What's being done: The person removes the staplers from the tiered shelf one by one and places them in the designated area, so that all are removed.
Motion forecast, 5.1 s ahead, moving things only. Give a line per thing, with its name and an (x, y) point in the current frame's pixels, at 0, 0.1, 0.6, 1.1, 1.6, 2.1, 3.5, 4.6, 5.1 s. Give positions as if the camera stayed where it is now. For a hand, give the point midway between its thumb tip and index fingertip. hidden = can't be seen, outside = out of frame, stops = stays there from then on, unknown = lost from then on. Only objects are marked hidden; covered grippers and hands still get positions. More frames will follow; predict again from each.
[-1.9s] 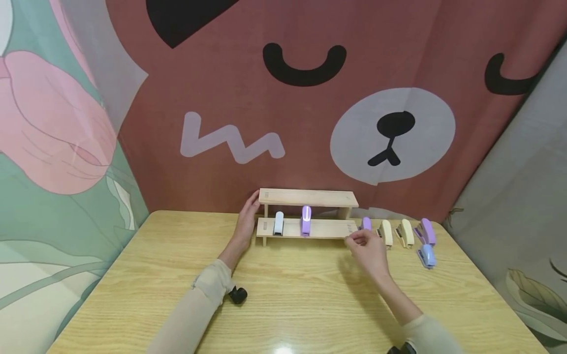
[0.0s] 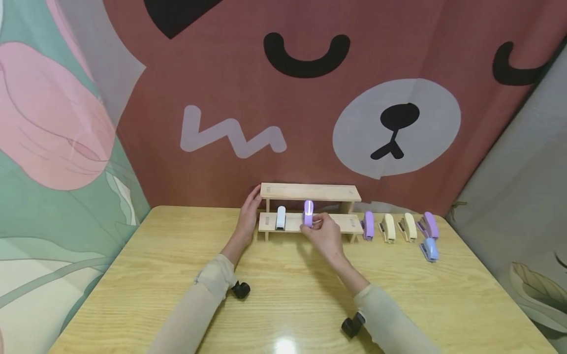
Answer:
purple stapler: (308, 213) (309, 214) (309, 214) (309, 214) (313, 214) (321, 220) (374, 236) (403, 244) (410, 247)
right hand: (309, 224) (309, 224) (308, 225) (308, 225) (313, 226) (321, 231) (375, 246) (404, 256) (410, 260)

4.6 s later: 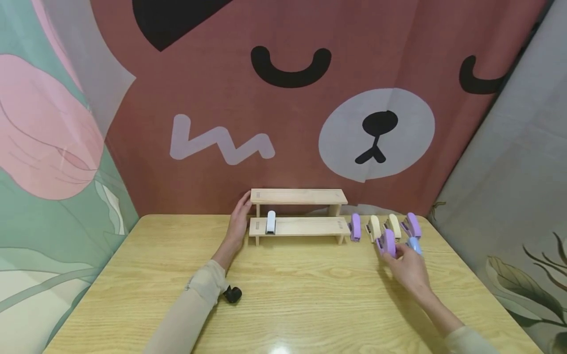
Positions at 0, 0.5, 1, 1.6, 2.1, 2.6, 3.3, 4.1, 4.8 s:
right hand: (389, 254) (395, 257) (398, 259) (401, 258) (400, 247) (377, 246) (341, 245) (310, 235) (279, 235)

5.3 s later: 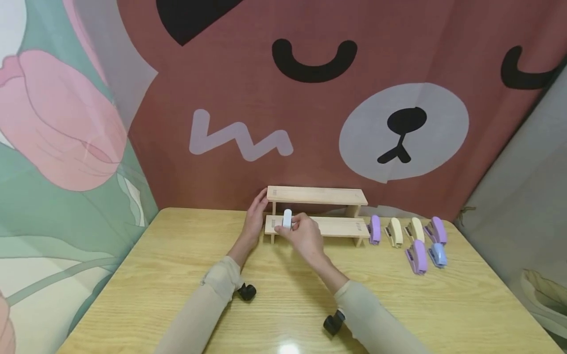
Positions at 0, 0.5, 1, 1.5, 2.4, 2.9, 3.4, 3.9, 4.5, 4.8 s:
pale blue-white stapler: (287, 219) (287, 220) (287, 220) (286, 221) (308, 220) (328, 224) (346, 230) (371, 238) (385, 244) (387, 247)
right hand: (286, 226) (286, 226) (287, 228) (288, 228) (308, 229) (328, 234) (347, 240) (371, 248) (386, 253) (388, 257)

